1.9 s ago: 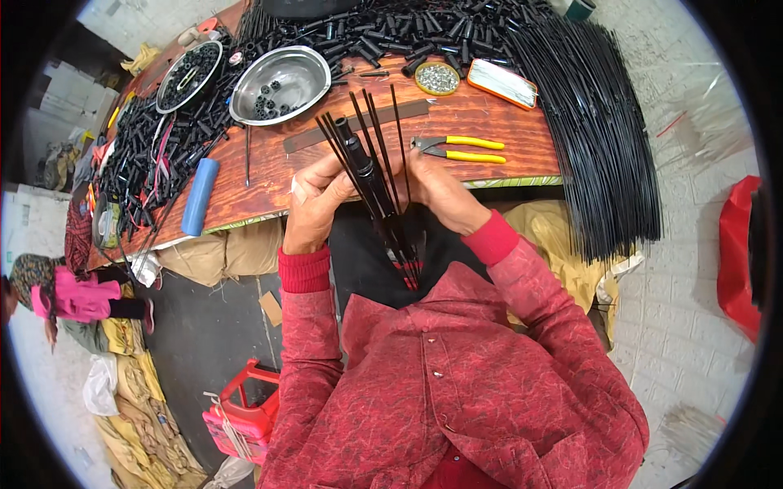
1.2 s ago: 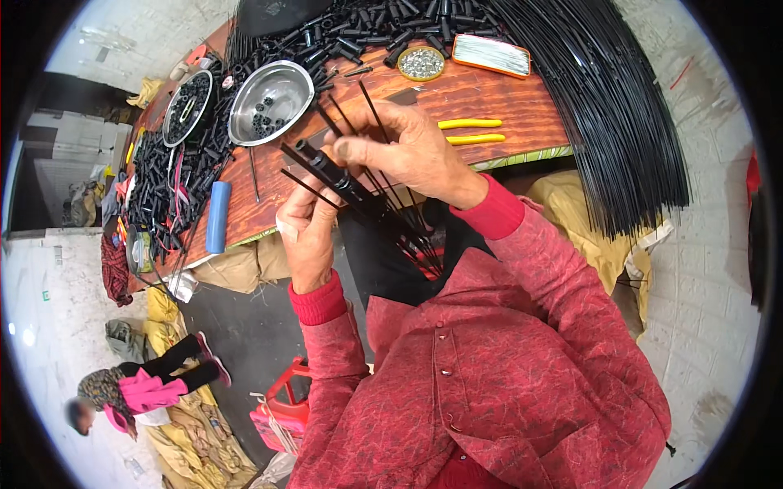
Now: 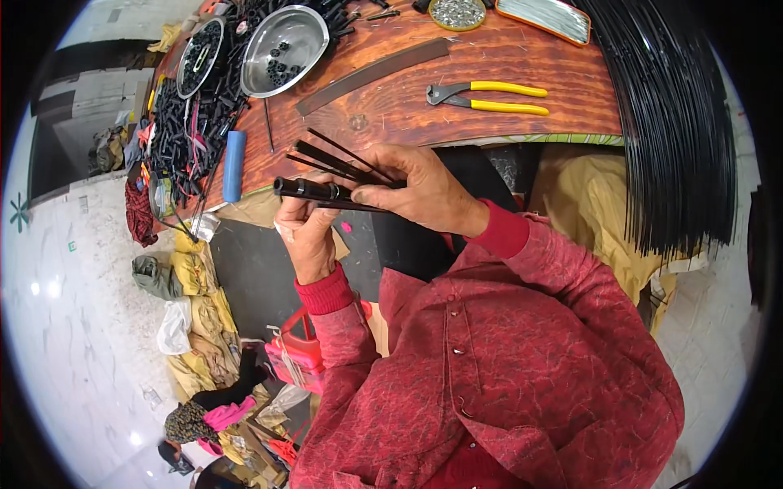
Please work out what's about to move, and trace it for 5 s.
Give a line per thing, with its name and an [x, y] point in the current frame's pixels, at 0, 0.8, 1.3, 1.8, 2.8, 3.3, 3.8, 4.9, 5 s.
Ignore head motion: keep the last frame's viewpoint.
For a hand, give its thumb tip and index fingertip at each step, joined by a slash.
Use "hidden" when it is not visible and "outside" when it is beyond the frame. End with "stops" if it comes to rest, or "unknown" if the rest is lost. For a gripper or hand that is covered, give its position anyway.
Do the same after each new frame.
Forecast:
black umbrella frame with ribs: [351, 198] [332, 211] [347, 198] [352, 200] [329, 220] [338, 213] [331, 207] [321, 201] [323, 200]
left hand: [334, 206]/[320, 176] [315, 213]/[309, 188] [327, 199]/[327, 171] [329, 204]/[324, 168] [314, 221]/[307, 179] [313, 217]/[309, 183] stops
right hand: [359, 198]/[348, 178] [346, 206]/[334, 196] [353, 199]/[350, 184] [356, 188]/[342, 176] [299, 197]/[296, 162] [325, 185]/[326, 180] [333, 205]/[335, 196] [326, 216]/[336, 201] [327, 211]/[336, 197]

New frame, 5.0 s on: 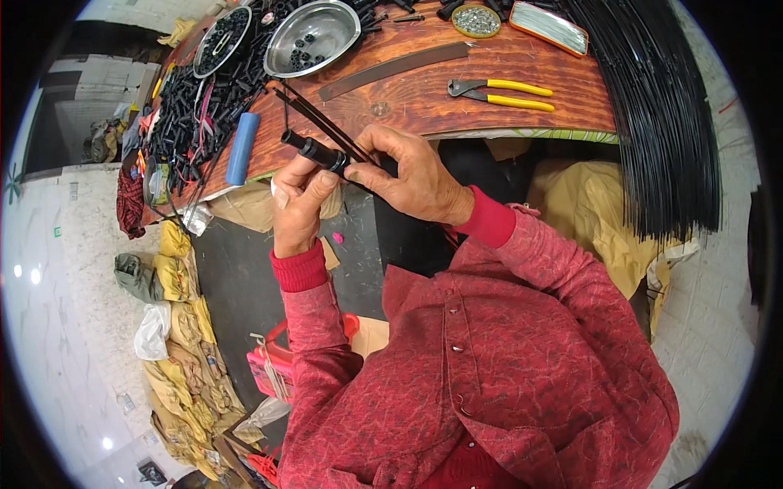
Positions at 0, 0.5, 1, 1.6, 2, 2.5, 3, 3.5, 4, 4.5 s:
black umbrella frame with ribs: [349, 165] [369, 172] [368, 182] [364, 190] [360, 179] [386, 146] [413, 126] [414, 120] [402, 127] [406, 127]
left hand: [335, 178]/[337, 150] [347, 166]/[342, 140] [344, 184]/[344, 150] [336, 193]/[344, 160] [332, 181]/[347, 156] [354, 135]/[363, 115] [385, 103]/[388, 86] [382, 99]/[390, 83] [367, 105]/[370, 84] [374, 102]/[373, 79]
right hand: [352, 175]/[362, 163] [361, 154]/[364, 151] [361, 160]/[355, 159] [356, 174]/[364, 172] [362, 170]/[370, 161] [392, 129]/[395, 121] [420, 110]/[426, 99] [489, 87]/[499, 75] [472, 91]/[477, 79] [503, 95]/[509, 84]

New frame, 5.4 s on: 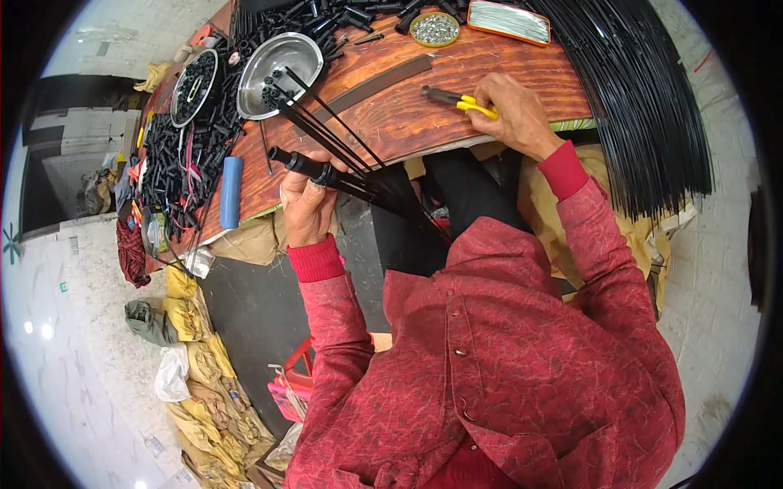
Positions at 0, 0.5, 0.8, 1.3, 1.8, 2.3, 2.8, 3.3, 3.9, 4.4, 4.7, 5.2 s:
yellow-handled cutting pliers: [467, 104] [457, 102] [418, 125] [368, 144] [367, 145] [371, 125] [382, 149] [382, 150] [372, 153] [384, 141] [394, 147] [405, 158]
left hand: [315, 186]/[323, 154] [313, 187]/[317, 157] [313, 184]/[315, 155] [310, 191]/[312, 162] [315, 189]/[318, 163] [321, 188]/[324, 160] [322, 195]/[325, 165] [321, 200]/[323, 168] [320, 201]/[314, 173] [325, 186]/[329, 157] [324, 186]/[329, 156] [334, 175]/[335, 142]
right hand: [476, 113]/[489, 104] [458, 109]/[466, 111] [400, 140]/[400, 139] [349, 177]/[359, 156] [345, 176]/[354, 137] [347, 148]/[359, 132] [363, 178]/[366, 152] [356, 183]/[363, 155] [350, 188]/[356, 156] [354, 171]/[363, 150] [364, 174]/[373, 153] [378, 177]/[389, 160]

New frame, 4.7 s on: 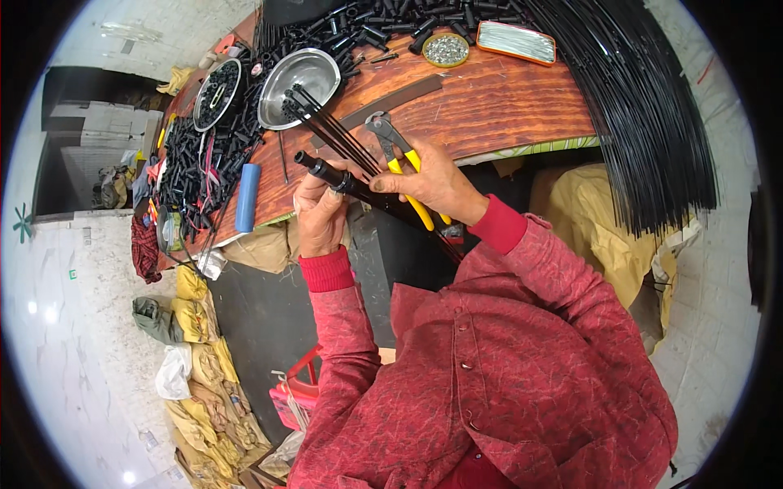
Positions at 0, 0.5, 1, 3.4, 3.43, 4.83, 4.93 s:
black umbrella frame with ribs: [376, 198] [375, 190] [408, 167] [421, 171] [422, 172] [419, 177] [419, 178]
yellow-handled cutting pliers: [403, 161] [414, 172] [446, 187] [507, 188] [504, 189] [476, 178] [474, 181]
left hand: [335, 194]/[342, 166] [345, 184]/[348, 154] [384, 149]/[381, 122] [414, 150]/[410, 129] [414, 151]/[411, 130] [414, 154]/[405, 134] [413, 155]/[406, 135]
right hand: [374, 185]/[384, 166] [387, 189]/[399, 174] [420, 202]/[427, 181] [503, 200]/[501, 206] [501, 202]/[499, 206] [468, 189]/[465, 185] [468, 191]/[463, 187]

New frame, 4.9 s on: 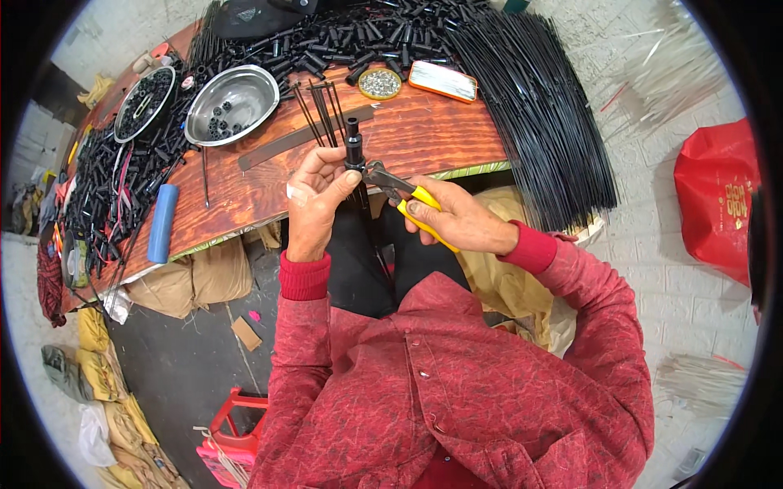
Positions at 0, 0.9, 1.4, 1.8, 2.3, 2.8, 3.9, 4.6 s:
yellow-handled cutting pliers: [411, 199] [417, 195] [420, 185] [424, 186] [423, 187] [431, 208] [426, 197] [427, 181]
left hand: [359, 174]/[351, 155] [352, 179]/[346, 160] [367, 173]/[355, 157] [360, 179]/[349, 164] [362, 184]/[351, 166] [361, 187]/[349, 171] [362, 193]/[352, 175] [367, 185]/[360, 159]
right hand: [407, 208]/[399, 205] [416, 201]/[412, 208] [416, 216]/[414, 194] [420, 204]/[426, 205] [429, 206]/[433, 174] [425, 235]/[448, 224] [412, 196]/[433, 222] [430, 188]/[446, 173]

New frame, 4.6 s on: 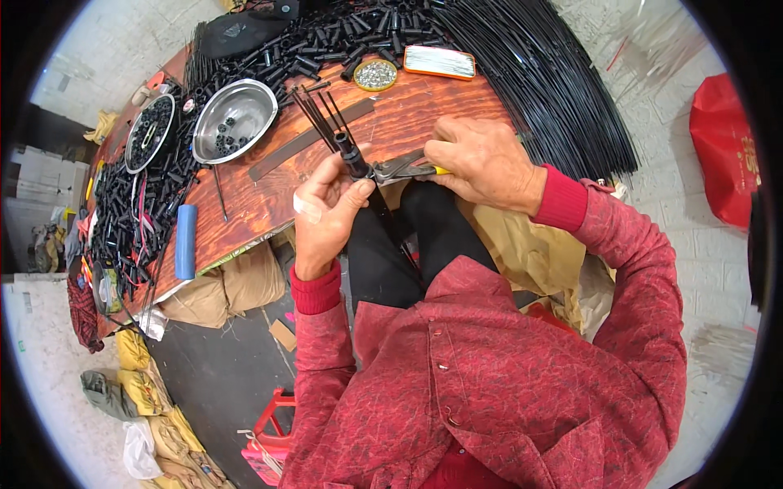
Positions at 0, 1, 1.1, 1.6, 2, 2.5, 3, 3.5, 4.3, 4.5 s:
yellow-handled cutting pliers: [428, 166] [427, 176] [427, 174] [420, 178] [411, 194] [412, 169] [418, 184] [421, 172] [415, 176] [414, 169]
left hand: [368, 179]/[358, 154] [364, 187]/[358, 163] [364, 187]/[359, 162] [359, 185]/[354, 163] [354, 183]/[349, 162] stops
right hand: [433, 172]/[446, 155] [410, 195]/[431, 208] [411, 195]/[432, 207] [405, 195]/[420, 207] [394, 202]/[403, 215] [409, 191]/[426, 172] [402, 196]/[420, 213] [407, 192]/[421, 203] [405, 198]/[421, 198] [413, 190]/[425, 170]

